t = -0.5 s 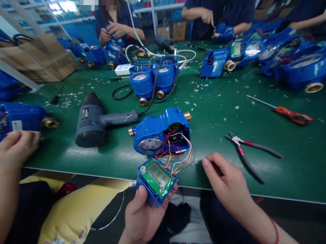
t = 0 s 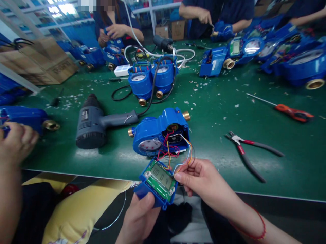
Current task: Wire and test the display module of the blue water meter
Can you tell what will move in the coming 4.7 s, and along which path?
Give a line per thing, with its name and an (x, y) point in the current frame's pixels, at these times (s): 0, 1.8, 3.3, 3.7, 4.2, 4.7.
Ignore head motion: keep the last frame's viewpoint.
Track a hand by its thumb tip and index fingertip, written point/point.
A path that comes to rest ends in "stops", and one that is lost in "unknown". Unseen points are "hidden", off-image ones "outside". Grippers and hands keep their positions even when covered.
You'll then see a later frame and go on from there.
blue display module with green circuit board and LCD: (158, 182) (151, 185) (155, 181) (153, 180) (144, 179) (155, 183)
left hand: (150, 189)/(157, 163) (128, 198)/(142, 171) (141, 185)/(156, 168) (137, 182)/(154, 164) (130, 184)/(143, 165) (143, 192)/(150, 165)
right hand: (172, 174)/(177, 176) (183, 157)/(185, 159) (180, 164)/(181, 168) (193, 154)/(193, 161) (183, 166)/(187, 176) (169, 173)/(173, 175)

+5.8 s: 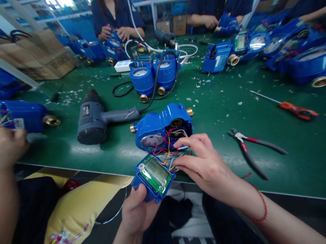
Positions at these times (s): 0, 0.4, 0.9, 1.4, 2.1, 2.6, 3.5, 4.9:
blue display module with green circuit board and LCD: (154, 176) (154, 176) (155, 176) (155, 177) (158, 175) (158, 175) (169, 173) (177, 175)
bunch of thin colored wires: (174, 152) (172, 152) (174, 151) (175, 151) (176, 148) (177, 148) (176, 149) (181, 143)
left hand: (141, 182)/(149, 159) (141, 181)/(145, 160) (143, 179)/(149, 159) (144, 179)/(150, 162) (147, 177)/(155, 162) (149, 178)/(157, 156) (166, 167)/(167, 161) (180, 159)/(179, 164)
right hand: (181, 162)/(175, 165) (181, 167)/(176, 167) (182, 172)/(176, 171) (179, 171)/(174, 173) (177, 166)/(177, 172) (184, 152)/(183, 163) (184, 159)/(184, 165) (185, 159)/(182, 162)

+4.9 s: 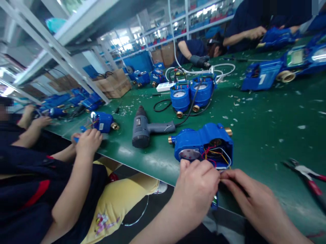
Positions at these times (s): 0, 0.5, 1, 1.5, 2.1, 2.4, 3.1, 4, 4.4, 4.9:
bunch of thin colored wires: (220, 161) (212, 156) (219, 159) (216, 162) stops
left hand: (218, 178)/(216, 183) (220, 180)/(218, 179) (216, 178)/(218, 186) (204, 172)/(208, 181) (216, 175)/(219, 180) (217, 175)/(216, 184) (210, 174)/(213, 182) (211, 175)/(211, 184) (213, 176)/(219, 177) (215, 174)/(216, 181)

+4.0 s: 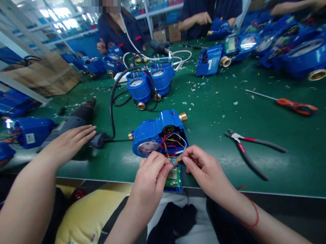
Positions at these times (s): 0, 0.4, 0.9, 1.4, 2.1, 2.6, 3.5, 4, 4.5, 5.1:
blue display module with green circuit board and LCD: (174, 178) (174, 178) (174, 178) (174, 178) (174, 178) (174, 178) (146, 178) (144, 179) (147, 183) (162, 180)
bunch of thin colored wires: (175, 149) (176, 148) (175, 147) (176, 147) (175, 147) (174, 150) (170, 154) (170, 151) (171, 151) (175, 149)
left hand: (169, 163)/(171, 172) (172, 163)/(177, 163) (175, 161)/(176, 167) (171, 164)/(176, 170) (168, 162)/(173, 168) unknown
right hand: (184, 157)/(184, 162) (184, 157)/(182, 162) (181, 160)/(181, 164) (181, 163)/(179, 169) (183, 162)/(180, 167) (178, 164)/(176, 168) (165, 175)/(165, 177) (171, 170)/(167, 169) (166, 170)/(168, 169) (176, 164)/(176, 168)

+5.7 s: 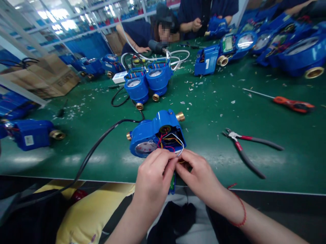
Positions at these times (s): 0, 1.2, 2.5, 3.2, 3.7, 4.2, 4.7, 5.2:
bunch of thin colored wires: (174, 145) (170, 149) (168, 149) (172, 149) (171, 154) (169, 159) (167, 151) (167, 149)
cutting pliers with red and gray handles: (243, 143) (243, 143) (243, 143) (241, 138) (62, 148) (64, 145) (66, 140) (66, 140)
left hand: (176, 159)/(179, 160) (165, 157)/(166, 163) (170, 157)/(166, 164) (170, 160)/(173, 162) (91, 161)/(103, 158) (119, 154)/(120, 157) (167, 157)/(165, 162) (167, 157)/(165, 163)
right hand: (175, 161)/(174, 167) (171, 161)/(172, 167) (171, 162)/(172, 168) (241, 149)/(250, 153) (76, 145)/(84, 138) unknown

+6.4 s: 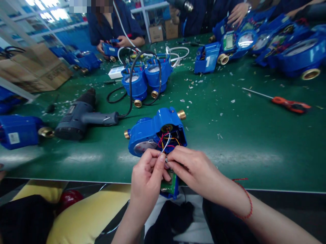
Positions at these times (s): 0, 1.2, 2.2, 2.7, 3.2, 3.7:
left hand: (165, 154)/(166, 160) (174, 165)/(172, 165) (177, 167)/(175, 166) (177, 166)/(177, 165) stops
right hand: (170, 163)/(173, 173) (177, 162)/(168, 157) (179, 167)/(174, 166) (179, 167)/(174, 164) (178, 164)/(177, 168) (180, 157)/(178, 161)

